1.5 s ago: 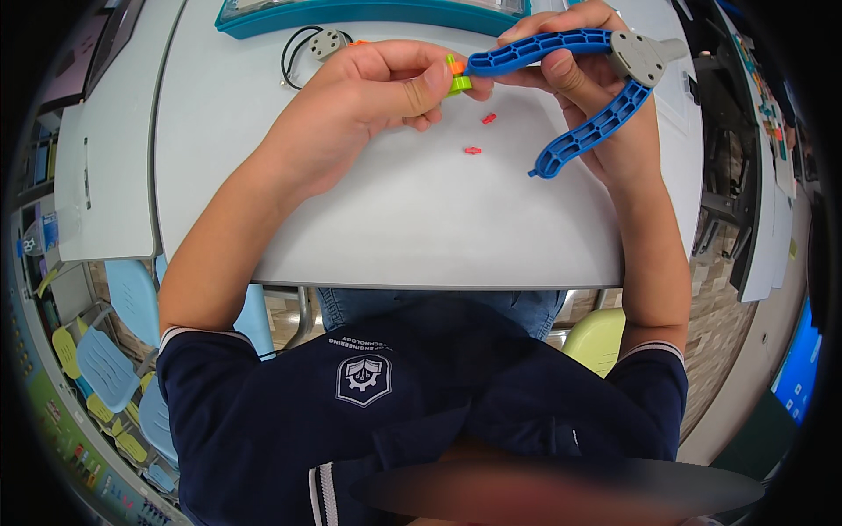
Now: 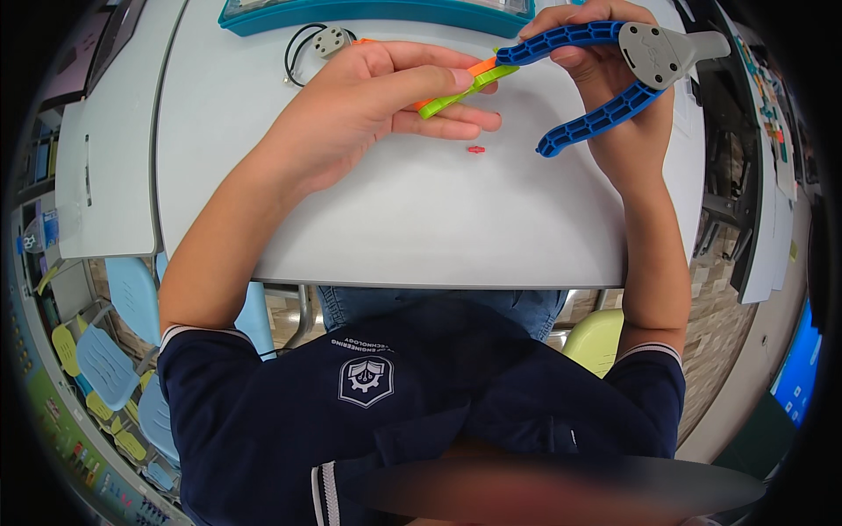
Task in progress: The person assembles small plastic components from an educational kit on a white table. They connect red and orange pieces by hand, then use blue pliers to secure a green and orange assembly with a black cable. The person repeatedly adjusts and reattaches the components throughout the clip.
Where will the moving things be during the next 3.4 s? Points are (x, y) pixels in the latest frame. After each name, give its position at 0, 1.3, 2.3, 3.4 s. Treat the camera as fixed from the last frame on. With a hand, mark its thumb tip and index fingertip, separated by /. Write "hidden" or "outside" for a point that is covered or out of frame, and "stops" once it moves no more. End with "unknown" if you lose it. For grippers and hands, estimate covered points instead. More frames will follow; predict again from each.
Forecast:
blue and gray pliers: (618, 68) (588, 58) (586, 67) (590, 57)
green and orange plastic assembly: (467, 87) (467, 99) (466, 95) (474, 105)
left hand: (469, 71)/(486, 70) (477, 113)/(490, 87) (476, 108)/(487, 89) (478, 124)/(499, 95)
right hand: (548, 49)/(577, 17) (529, 56)/(528, 30) (524, 56)/(533, 30) (535, 54)/(535, 35)

